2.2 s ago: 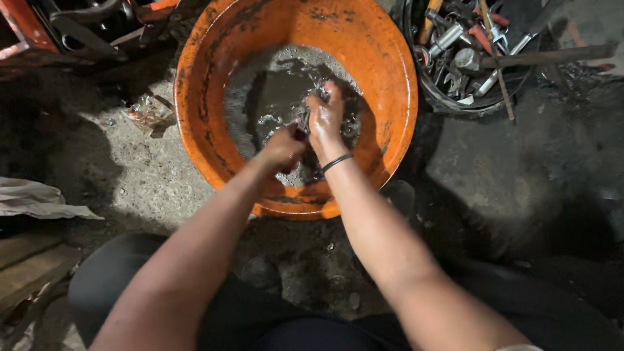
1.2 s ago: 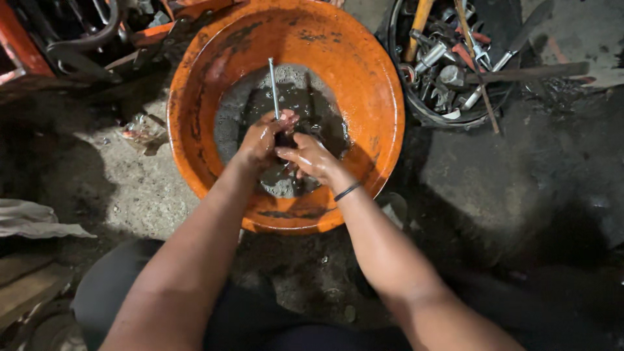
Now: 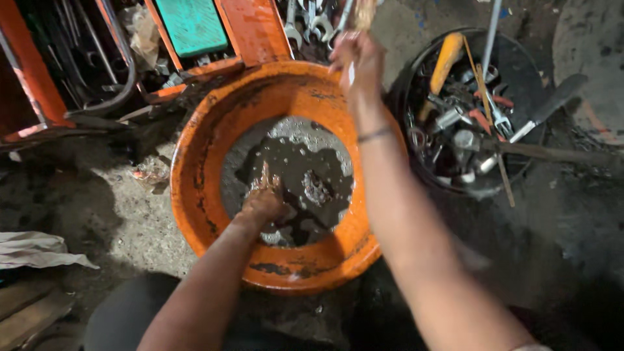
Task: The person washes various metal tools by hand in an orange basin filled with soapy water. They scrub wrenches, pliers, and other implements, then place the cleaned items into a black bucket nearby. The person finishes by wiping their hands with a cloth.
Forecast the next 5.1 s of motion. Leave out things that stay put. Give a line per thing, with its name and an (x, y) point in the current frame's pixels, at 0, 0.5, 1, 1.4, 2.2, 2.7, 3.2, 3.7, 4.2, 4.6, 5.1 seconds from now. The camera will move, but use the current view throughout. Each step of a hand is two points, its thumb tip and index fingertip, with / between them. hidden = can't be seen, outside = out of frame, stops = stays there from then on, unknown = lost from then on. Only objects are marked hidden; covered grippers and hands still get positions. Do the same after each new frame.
large combination wrench: hidden hidden (301, 185) (302, 185) (300, 182) (290, 186) (293, 193) (297, 188) (300, 198) (296, 205) (290, 211)
steel wool scrubber: (316, 187) (323, 193) (330, 198) (313, 194) hidden hidden (300, 203) (310, 185) (317, 171) (332, 175) (315, 195)
left hand: (287, 205)/(278, 175) (279, 192)/(270, 176) (298, 197)/(300, 190) (278, 188)/(289, 194) (269, 198)/(277, 199) (273, 209)/(278, 196) (267, 186)/(286, 203) (282, 203)/(288, 207) (290, 206)/(289, 218) (282, 209)/(287, 216) (265, 199)/(277, 203)
right hand: (343, 46)/(341, 49) (311, 213)/(308, 203) (337, 205)/(335, 184) (307, 205)/(312, 190) (290, 203)/(287, 195) (329, 202)/(331, 177) (301, 217)/(302, 202) (313, 191)/(316, 180) (322, 178)/(325, 165) (334, 193)/(333, 180) (307, 205)/(319, 189)

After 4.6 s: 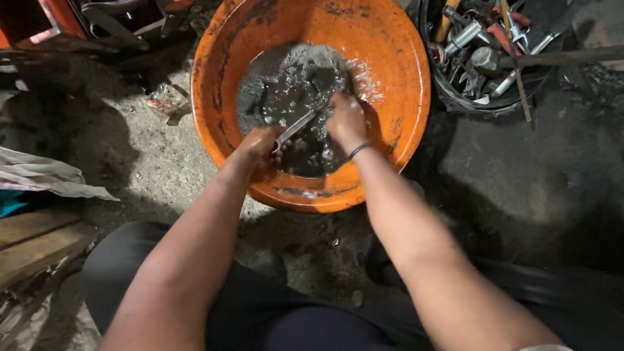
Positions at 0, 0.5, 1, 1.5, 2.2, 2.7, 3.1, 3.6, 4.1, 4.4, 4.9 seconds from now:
large combination wrench: (297, 125) (292, 131) (299, 132) (302, 123) (299, 127) (307, 83) outside hidden hidden hidden hidden
steel wool scrubber: (336, 98) (318, 117) (337, 109) (335, 119) (330, 113) hidden hidden hidden (332, 107) (325, 130) (336, 133)
left hand: (283, 128)/(289, 136) (266, 118)/(278, 123) (275, 126)/(280, 128) (278, 130)/(282, 132) (275, 118)/(273, 115) (291, 85)/(284, 74) (292, 136)/(283, 102) (280, 135)/(278, 103) (273, 116)/(272, 95) (278, 122)/(275, 108) (289, 126)/(283, 128)
right hand: (338, 115)/(336, 102) (309, 126)/(322, 110) (343, 114)/(337, 106) (346, 125)/(346, 111) (332, 121)/(330, 104) (326, 105)/(322, 98) (337, 43)/(339, 42) outside (320, 70)/(327, 51) (325, 140)/(326, 128) (339, 139)/(343, 125)

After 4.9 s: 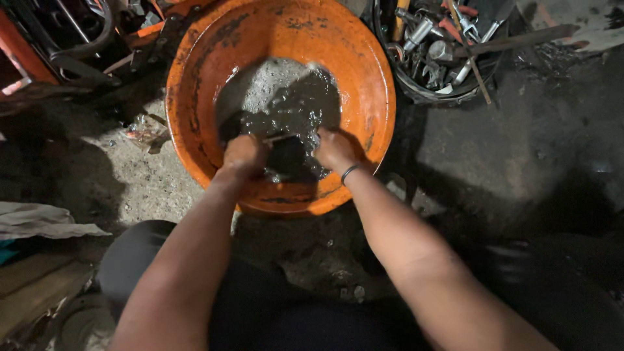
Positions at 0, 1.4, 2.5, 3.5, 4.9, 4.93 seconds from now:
small ring wrench: (274, 138) hidden (251, 115) (247, 114) (300, 131) (297, 128)
steel wool scrubber: (314, 142) (299, 112) (288, 149) (304, 118) (323, 115) (325, 110)
left hand: (268, 142)/(263, 145) (287, 150)/(286, 145) (262, 140)/(264, 141) (247, 134)/(249, 133) (288, 151)/(297, 151) (285, 149)/(293, 150)
right hand: (318, 147)/(320, 134) (287, 111)/(292, 114) (290, 155)/(289, 140) (296, 134)/(306, 126) (325, 96)/(330, 91) (327, 95)/(332, 92)

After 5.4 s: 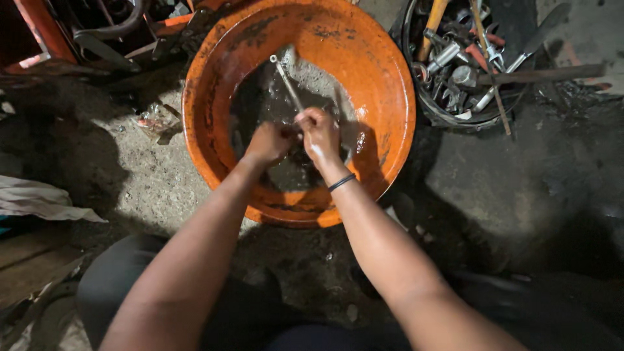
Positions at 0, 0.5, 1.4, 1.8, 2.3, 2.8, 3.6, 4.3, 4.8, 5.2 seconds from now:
L-shaped tubular socket wrench: hidden hidden hidden (295, 149) (285, 133) (298, 159) (304, 129) (274, 116) (278, 122) (285, 125)
steel wool scrubber: (333, 118) (322, 122) (322, 122) (327, 156) (310, 127) (312, 116) (327, 111) (299, 158) (296, 153) (302, 120)
left hand: (299, 137)/(293, 131) (279, 158)/(278, 135) (274, 138)/(272, 138) (282, 144)/(283, 136) (287, 127)/(291, 133) (299, 136)/(305, 147) (279, 115)/(285, 129) (273, 131)/(280, 138) (276, 133)/(280, 146) (286, 146)/(296, 148)
right hand: (298, 113)/(298, 118) outside (305, 61)/(307, 56) (331, 146)/(332, 138) (304, 126)/(304, 126) (315, 88)/(311, 95) (339, 89)/(334, 91) (309, 162)/(309, 149) (290, 149)/(290, 145) (296, 119)/(307, 122)

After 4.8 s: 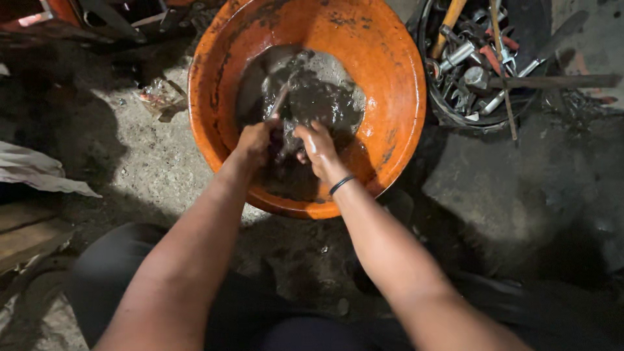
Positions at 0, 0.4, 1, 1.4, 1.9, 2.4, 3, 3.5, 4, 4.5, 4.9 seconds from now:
L-shaped tubular socket wrench: (278, 107) (285, 110) (292, 113) (282, 125) (298, 106) (317, 96) (323, 114) (299, 109) outside outside outside
steel wool scrubber: (294, 139) (303, 106) (306, 140) (298, 162) (317, 128) (326, 115) (337, 97) (330, 103) (324, 109) (324, 109) hidden
left hand: (275, 119)/(278, 132) (285, 132)/(295, 135) (291, 134)/(295, 138) (288, 144)/(287, 147) (299, 132)/(310, 140) (305, 123)/(314, 123) (316, 143)/(315, 139) (286, 104)/(281, 102) (279, 130)/(272, 94) (267, 130)/(267, 99) (269, 133)/(266, 105)
right hand: (289, 135)/(289, 131) (297, 104)/(307, 109) (316, 145)/(314, 128) (293, 159)/(300, 148) (315, 117)/(326, 120) (317, 116)/(325, 119) (328, 93)/(339, 85) (316, 109)/(315, 98) outside outside outside

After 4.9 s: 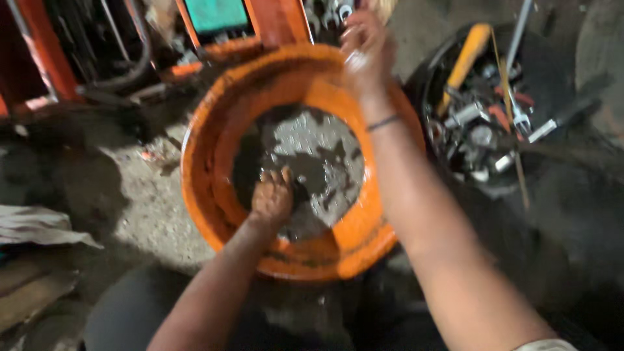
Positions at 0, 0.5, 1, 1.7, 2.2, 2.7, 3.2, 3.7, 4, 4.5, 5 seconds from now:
steel wool scrubber: hidden hidden hidden hidden hidden hidden hidden hidden (294, 188) (327, 162) (324, 160)
small shiny metal piece: hidden hidden hidden hidden hidden hidden (285, 190) (278, 177) (291, 175) (318, 170) (298, 185)
left hand: (284, 196)/(282, 169) (293, 215)/(284, 195) (290, 225)/(285, 223) (355, 169)/(356, 166) (326, 169)/(326, 170) (304, 185)/(304, 174) (278, 192)/(282, 184) (281, 185)/(282, 183) (285, 174)/(292, 170) (324, 185)/(322, 171) (298, 197)/(301, 192)
right hand: (345, 39)/(344, 36) (313, 208)/(319, 182) (330, 219)/(328, 206) (356, 219)/(355, 218) (340, 213)/(339, 210) (320, 219)/(315, 213) (320, 203)/(311, 190) (313, 199)/(305, 188) (289, 190)/(297, 184) (322, 148)/(321, 148) (317, 153)/(325, 156)

